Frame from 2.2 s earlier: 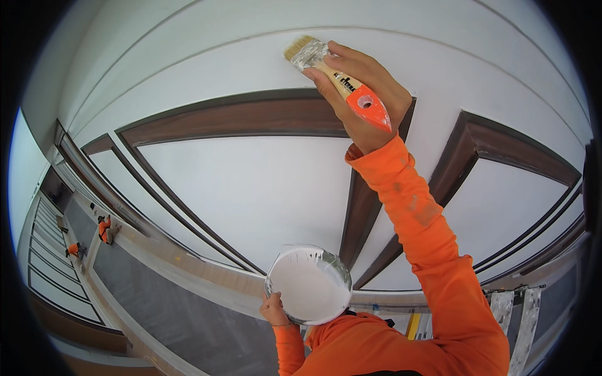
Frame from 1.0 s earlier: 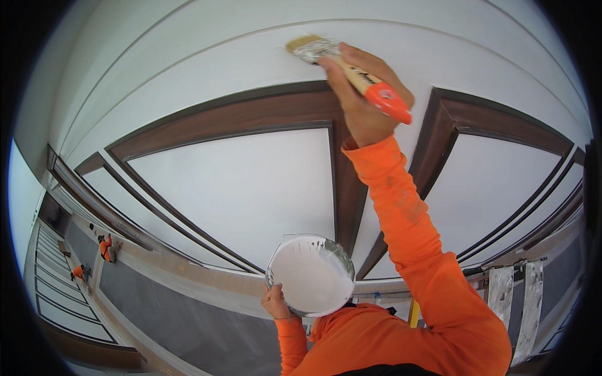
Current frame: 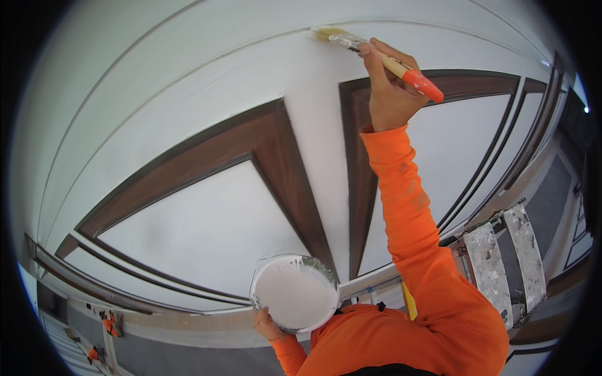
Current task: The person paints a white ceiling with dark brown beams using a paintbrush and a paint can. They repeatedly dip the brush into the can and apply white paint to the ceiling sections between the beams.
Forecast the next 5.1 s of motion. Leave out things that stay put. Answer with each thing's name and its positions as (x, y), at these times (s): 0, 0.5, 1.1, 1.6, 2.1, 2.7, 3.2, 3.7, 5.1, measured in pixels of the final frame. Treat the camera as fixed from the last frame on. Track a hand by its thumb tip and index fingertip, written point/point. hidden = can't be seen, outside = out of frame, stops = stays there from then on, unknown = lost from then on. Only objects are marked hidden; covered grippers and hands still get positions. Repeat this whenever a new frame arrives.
paintbrush with orange-tipped wooden handle: (378, 58) (442, 51) (476, 56) (437, 79) (416, 76) (446, 81) (426, 69) (456, 78) (280, 91)
left hand: (263, 309)/(267, 309) (263, 306)/(265, 304) (266, 303)/(269, 301) (267, 303)/(272, 312) (266, 307)/(269, 311) (268, 307)/(273, 317) (271, 307)/(274, 311) (270, 306)/(272, 307) (276, 306)/(280, 310)
right hand: (363, 48)/(377, 44) (438, 42)/(444, 44) (473, 48)/(476, 52) (438, 74)/(443, 70) (419, 74)/(421, 68) (445, 79)/(448, 74) (427, 67)/(429, 63) (451, 73)/(457, 70) (266, 91)/(272, 82)

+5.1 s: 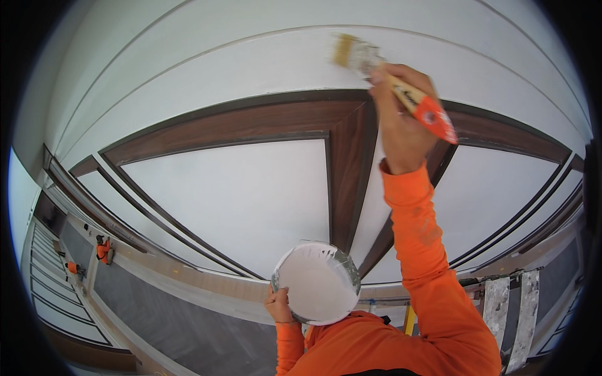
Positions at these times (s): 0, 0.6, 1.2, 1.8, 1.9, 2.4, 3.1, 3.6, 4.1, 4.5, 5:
paintbrush with orange-tipped wooden handle: (390, 83) (411, 106) (319, 104) (389, 94) (343, 92) (455, 104) (413, 217) (386, 252) (360, 249) (363, 255) (368, 251)
small bucket of white paint: (316, 283) (313, 283) (309, 289) (312, 285) (312, 286) (314, 285) (325, 279) (338, 276) (342, 275) (347, 274) (352, 269)
left hand: (284, 289)/(287, 294) (283, 292)/(286, 301) (280, 299)/(282, 309) (282, 293)/(284, 301) (283, 294)/(285, 302) (284, 290)/(287, 295) (291, 274)/(292, 282) (303, 263)/(299, 274) (312, 256)/(309, 265) (321, 252)/(313, 262) (328, 239)/(316, 252)
right hand: (377, 77)/(385, 71) (402, 101)/(412, 92) (306, 102)/(308, 91) (373, 87)/(381, 75) (329, 85)/(335, 73) (449, 96)/(454, 91) (422, 216)/(425, 210) (376, 260)/(379, 253) (352, 255)/(358, 251) (355, 258)/(359, 254) (360, 253)/(366, 253)

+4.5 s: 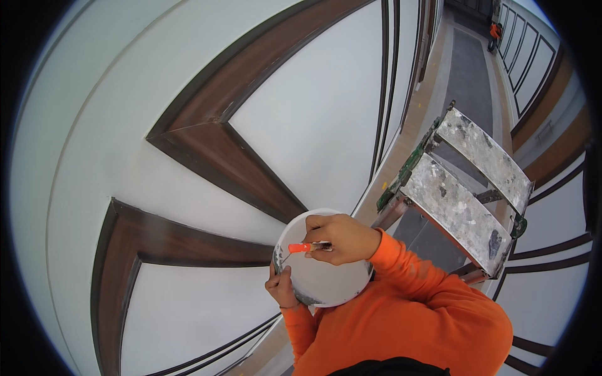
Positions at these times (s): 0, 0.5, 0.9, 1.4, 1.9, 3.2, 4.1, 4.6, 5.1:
paintbrush with orange-tipped wooden handle: (314, 247) (313, 243) (293, 248) (331, 244) (305, 269) (315, 279) (307, 280) (307, 287) (308, 294)
small bucket of white paint: (323, 258) (322, 253) (321, 251) (331, 260) (327, 265) (318, 261) (321, 261) (321, 269) (322, 274)
left hand: (286, 269)/(291, 281) (278, 257)/(283, 275) (267, 256)/(281, 272) (278, 262)/(287, 257) (287, 271)/(289, 269) (426, 235)/(394, 191) (403, 217)/(390, 192) (396, 228)/(375, 195) (392, 235)/(388, 217)
right hand: (312, 257)/(310, 249) (309, 253)/(314, 245) (298, 256)/(298, 249) (324, 255)/(326, 248) (314, 272)/(312, 267) (317, 280)/(316, 277) (311, 283)/(315, 282) (312, 290)/(313, 288) (313, 298)/(316, 295)

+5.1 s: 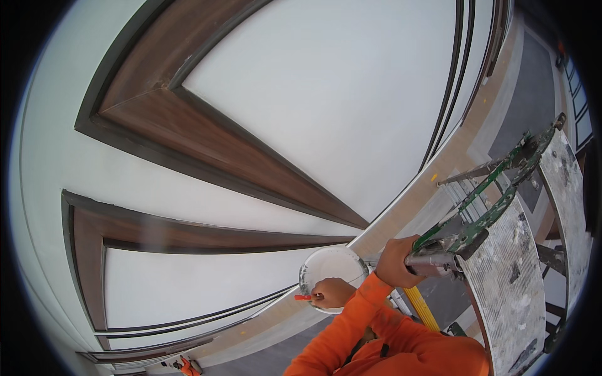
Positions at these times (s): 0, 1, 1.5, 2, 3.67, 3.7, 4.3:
paintbrush with orange-tipped wooden handle: (309, 297) hidden hidden (311, 305) (331, 301) (332, 301) (322, 313)
small bucket of white paint: (333, 279) (322, 287) (319, 286) (315, 295) (327, 307) (327, 306) (322, 308)
left hand: (425, 273)/(428, 248) (441, 263)/(442, 233) (448, 255)/(446, 232) (448, 245)/(448, 223) (378, 363)/(386, 353) (366, 362)/(372, 355) (316, 302)/(312, 299)
right hand: (314, 303)/(319, 300) (339, 272)/(344, 271) (383, 230)/(390, 230) (321, 285)/(327, 281) (329, 305)/(331, 303) (329, 305)/(331, 303) (321, 316)/(322, 315)

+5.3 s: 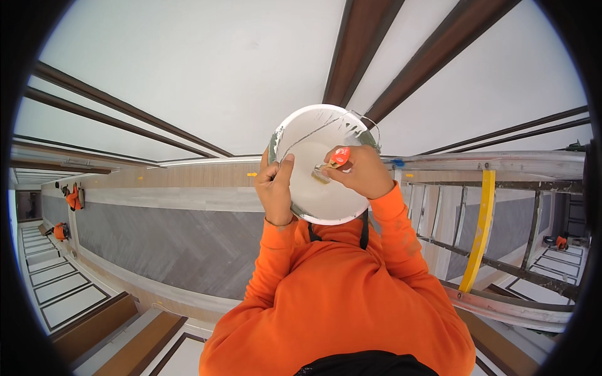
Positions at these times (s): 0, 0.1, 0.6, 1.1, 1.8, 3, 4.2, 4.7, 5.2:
paintbrush with orange-tipped wooden handle: (330, 164) (328, 166) (323, 169) (314, 169) (367, 147) (390, 141) (460, 8) (432, 44) outside
small bucket of white paint: (325, 164) (323, 164) (325, 168) (305, 165) (312, 166) (319, 165) (313, 179) (310, 179) (318, 176)
left hand: (289, 158)/(282, 183) (289, 161)/(284, 185) (286, 171)/(285, 189) (258, 172)/(267, 168) (264, 173)/(268, 187) (268, 167)/(269, 178) (264, 178)/(271, 176) (265, 177)/(269, 188) (274, 170)/(275, 180)
right hand: (328, 172)/(331, 164) (327, 172)/(331, 165) (319, 177)/(325, 173) (315, 178)/(311, 168) (384, 133)/(388, 140) (419, 153)/(427, 142) (453, 20)/(457, 14) (430, 48)/(431, 44) outside

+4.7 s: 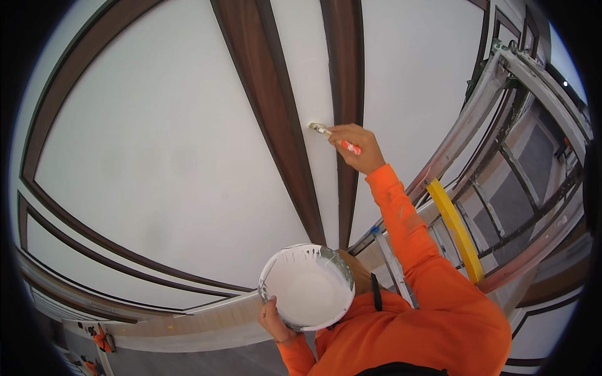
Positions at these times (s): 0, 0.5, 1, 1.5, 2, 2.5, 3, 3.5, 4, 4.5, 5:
paintbrush with orange-tipped wooden handle: (334, 137) (324, 52) (331, 169) (329, 83) (336, 180) (342, 109) (339, 170) (345, 119) (342, 132) (339, 144) (340, 154)
left hand: (272, 298)/(279, 305) (277, 291)/(281, 298) (271, 294)/(276, 299) (273, 294)/(278, 302) (273, 296)/(274, 295) (269, 299)/(275, 308) (267, 303)/(273, 311) (269, 302)/(274, 300) (266, 302)/(272, 302) (263, 301)/(270, 292) (263, 303)/(270, 297)
right hand: (335, 142)/(333, 138) (323, 59)/(321, 54) (336, 179)/(330, 173) (326, 91)/(326, 86) (335, 180)/(334, 177) (339, 113)/(339, 107) (337, 176)/(339, 169) (342, 119)/(343, 113) (337, 136)/(339, 130) (334, 149)/(337, 142) (335, 159)/(339, 152)

